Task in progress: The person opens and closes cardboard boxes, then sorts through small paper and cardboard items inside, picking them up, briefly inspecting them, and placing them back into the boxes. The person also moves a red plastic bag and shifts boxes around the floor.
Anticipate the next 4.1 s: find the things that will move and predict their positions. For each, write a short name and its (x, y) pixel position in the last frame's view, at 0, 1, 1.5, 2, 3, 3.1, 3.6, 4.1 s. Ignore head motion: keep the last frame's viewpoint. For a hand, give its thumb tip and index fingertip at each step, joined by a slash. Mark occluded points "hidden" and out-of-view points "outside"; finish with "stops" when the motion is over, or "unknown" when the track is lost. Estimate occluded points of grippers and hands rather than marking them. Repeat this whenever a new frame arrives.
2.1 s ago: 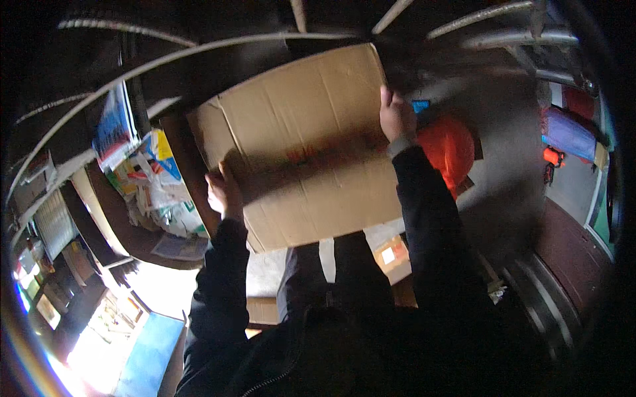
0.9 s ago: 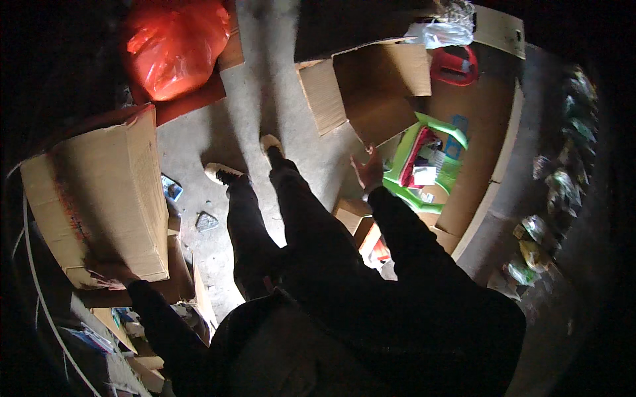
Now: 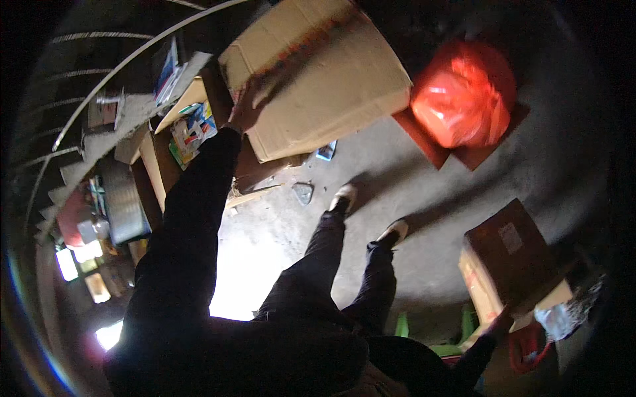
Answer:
large closed cardboard box with red tape: (313, 74) (297, 117) (297, 117) (297, 117) (297, 117) (297, 117) (297, 117) hidden
open cardboard box with white label: (509, 263) (203, 27) (220, 26) stops
empty cardboard box with red-taped flap: (147, 169) (147, 169) (147, 169) (147, 169) (147, 169) (147, 169) (160, 189) (164, 181)
left hand: (265, 103)/(255, 81) (238, 210)/(237, 198) (230, 243)/(232, 237) (243, 264)/(243, 260) (229, 288)/(229, 284) (219, 283)/(219, 280) (170, 210)/(167, 212) (156, 207)/(166, 202)
right hand: (497, 291)/(513, 287) (166, 117)/(167, 105) (115, 158)/(97, 131) (218, 221)/(224, 196) (217, 213)/(217, 195) (209, 220)/(209, 203) (213, 217)/(216, 200) (178, 183)/(191, 177)

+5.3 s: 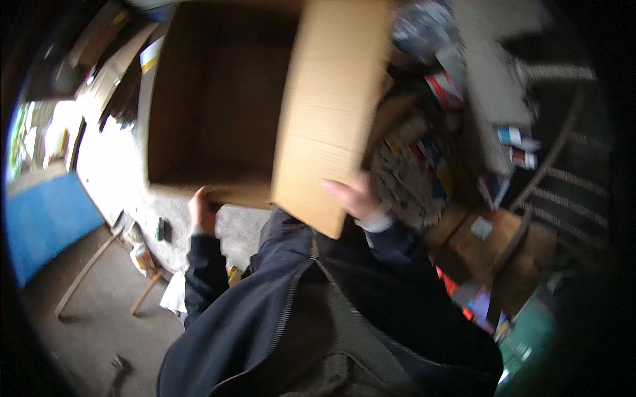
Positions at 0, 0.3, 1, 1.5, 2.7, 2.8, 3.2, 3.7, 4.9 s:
empty cardboard box with red-taped flap: (253, 104) (145, 196) (158, 234) (177, 189) stops
cardboard box with yellow tape and printed flap: hidden (318, 99) (318, 99) (318, 99) (327, 89) (319, 76) (310, 86) (300, 87) (286, 110)
left hand: (208, 187)/(213, 186) (180, 270)/(183, 264) (185, 274)/(189, 268) (170, 236)/(172, 235) (273, 160)/(278, 145) (269, 149)/(273, 133) (253, 110)/(244, 84) (254, 110)/(248, 82) (294, 156)/(289, 144)
right hand: (326, 184)/(323, 175) (198, 260)/(195, 233) (365, 217)/(370, 211) (342, 235)/(347, 230) (298, 101)/(299, 106) (274, 88)/(279, 89) (257, 97)/(264, 91) (303, 145)/(311, 139) (322, 134)/(328, 131)

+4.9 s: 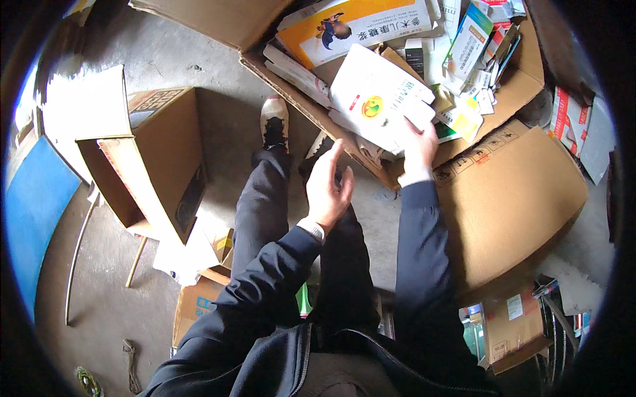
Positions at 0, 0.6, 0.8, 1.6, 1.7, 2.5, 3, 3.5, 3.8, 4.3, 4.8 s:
pale green flattened carton with round yellow logo: (380, 97) (498, 133) (494, 115) (458, 44) stops
small white carton with red stripe and cartoon figure: hidden hidden hidden (370, 71) (388, 77) (456, 106) stops
white Fudosteine carton: hidden (366, 132) (366, 132) (366, 132) (366, 132) (366, 132) (399, 111) (413, 128) (360, 99) (346, 8) (377, 134)
large white and orange flattened carton: (353, 28) (353, 28) (353, 28) (353, 28) (353, 28) (353, 28) (353, 28) (353, 28) (353, 28) (376, 19) (416, 95)
left hand: (347, 171)/(341, 144) (358, 169)/(360, 159) (355, 173)/(357, 164) (335, 147)/(336, 135) (335, 145)/(336, 134) (322, 142)/(325, 130) (324, 146)/(327, 136) (323, 139)/(325, 127) (318, 126)/(319, 113) (305, 114)/(306, 101) (368, 150)/(344, 96)
right hand: (404, 118)/(415, 113) (504, 180)/(516, 171) (501, 158)/(506, 144) (381, 91)/(376, 92) (398, 96)/(391, 93) (380, 134)/(385, 119) (401, 122)/(406, 122) (413, 140)/(415, 133) (384, 106)/(383, 102) (371, 27)/(384, 29) (407, 142)/(411, 133)

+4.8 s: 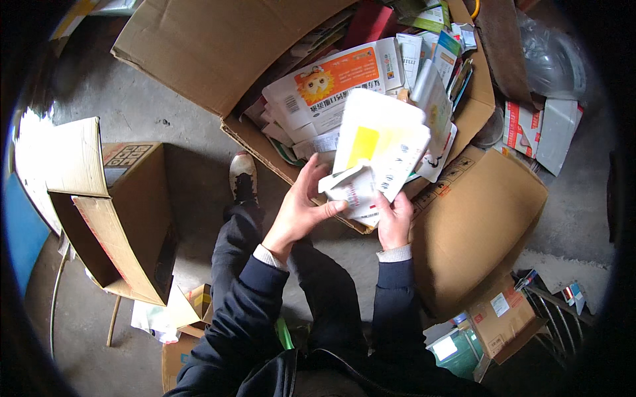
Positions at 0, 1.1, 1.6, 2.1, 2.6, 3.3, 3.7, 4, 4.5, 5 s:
white Fudosteine carton: (353, 191) (245, 181) (200, 187) (213, 192) (216, 189) (221, 186) (218, 186) (214, 186) (214, 188) (214, 195)
large white and orange flattened carton: (380, 144) (217, 147) (183, 166) (191, 166) (194, 162) (197, 160) (196, 161) (193, 164) (191, 163) (175, 156)
stack of flattened medicine cartons: (333, 84) (370, 154) (367, 147) (333, 135) (355, 153) (340, 149) (342, 152) (348, 154) (350, 152) (378, 167)
left hand: (346, 206)/(317, 155) (227, 177)/(206, 165) (185, 189)/(171, 182) (201, 189)/(190, 181) (205, 186)/(195, 178) (211, 185)/(196, 175) (209, 186)/(194, 178) (204, 185)/(196, 178) (202, 186)/(192, 179) (197, 198)/(179, 182)
right hand: (377, 190)/(378, 181) (384, 181)/(378, 171) (384, 166)/(382, 147) (348, 115)/(331, 87) (365, 150)/(353, 141) (343, 145)/(339, 137) (351, 152)/(322, 106) (365, 161)/(361, 147) (354, 148)/(342, 135) (361, 182)/(360, 175)

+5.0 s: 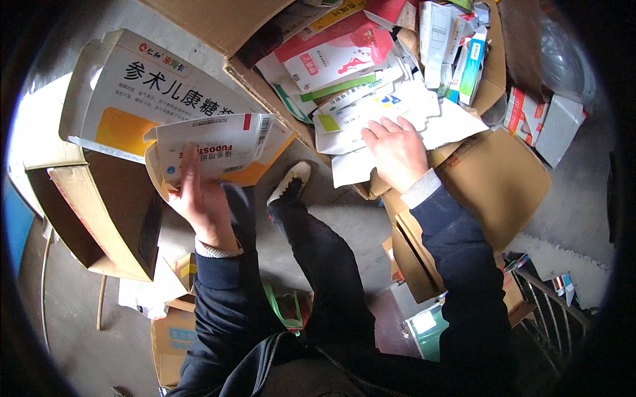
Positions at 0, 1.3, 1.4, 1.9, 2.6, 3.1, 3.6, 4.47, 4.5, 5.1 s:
pale green flattened carton with round yellow logo: hidden (496, 73) (485, 66) (480, 95) (410, 91) stops
white Fudosteine carton: (211, 149) (300, 217) (302, 220) (343, 236) (380, 116) (380, 96) (376, 89) (345, 59) (345, 59) (350, 62)
large white and orange flattened carton: (164, 104) (316, 154) (321, 157) (371, 187) (400, 72) (392, 53) (393, 41) (371, 16) (371, 16) (375, 23)
stack of flattened medicine cartons: (393, 129) (408, 87) stops
white carton with blue and orange patch: hidden hidden hidden hidden hidden hidden hidden (448, 127) (448, 127) (424, 130)
left hand: (189, 155)/(167, 137) (292, 217)/(283, 185) (299, 225)/(289, 191) (348, 239)/(339, 214) (376, 114)/(368, 91) (377, 87)/(369, 70) (375, 77)/(365, 59) (351, 43)/(335, 25) (351, 44)/(335, 25) (358, 47)/(321, 1)
right hand: (373, 144)/(372, 136) (444, 89)/(480, 86) (448, 79)/(474, 74) (432, 111)/(453, 103) (440, 70)/(445, 71) (465, 91)/(466, 90) (441, 84)/(451, 93) (375, 74)/(392, 60) (385, 78)/(404, 66) (424, 131)/(437, 131)

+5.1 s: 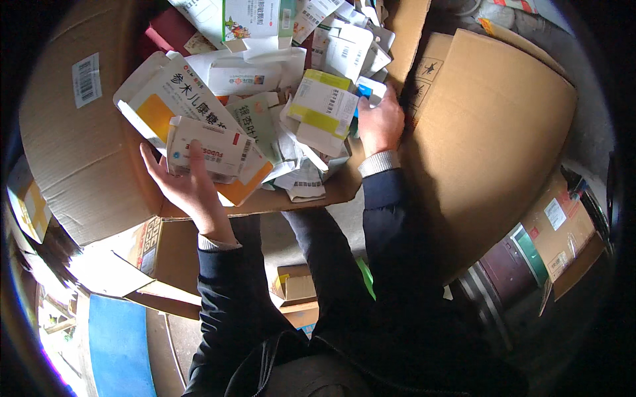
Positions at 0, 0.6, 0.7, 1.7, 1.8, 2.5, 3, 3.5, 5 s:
small white carton with red stripe and cartoon figure: (310, 154) (310, 154) (310, 154) (310, 154) (310, 154) (310, 154) (306, 145) (325, 133) hidden
white Fudosteine carton: (209, 149) (212, 143) (214, 139) (223, 152) stops
large white and orange flattened carton: (184, 111) (167, 111) stops
white carton with blue and orange patch: (368, 93) (273, 116) (275, 116) (188, 140) (182, 142) (174, 110) (174, 110) (174, 110) (331, 109)
long white flattened carton: (346, 52) (346, 52) (346, 52) (343, 44) (373, 72) (219, 162) (205, 195) (198, 225) (182, 195)
left hand: (195, 143)/(148, 144) (208, 148)/(154, 137) (208, 152)/(156, 138) (199, 153)/(167, 143) (184, 157)/(139, 155) (232, 182)/(227, 152) (213, 209)/(214, 193) (194, 232)/(202, 218) (178, 208)/(176, 187)
right hand: (365, 98)/(383, 84) (265, 163)/(260, 148) (272, 163)/(266, 148) (351, 82)/(357, 72) (379, 108)/(376, 101) (318, 188)/(312, 188) (315, 160)/(333, 131) (340, 141)/(346, 129) (334, 143)/(333, 135)

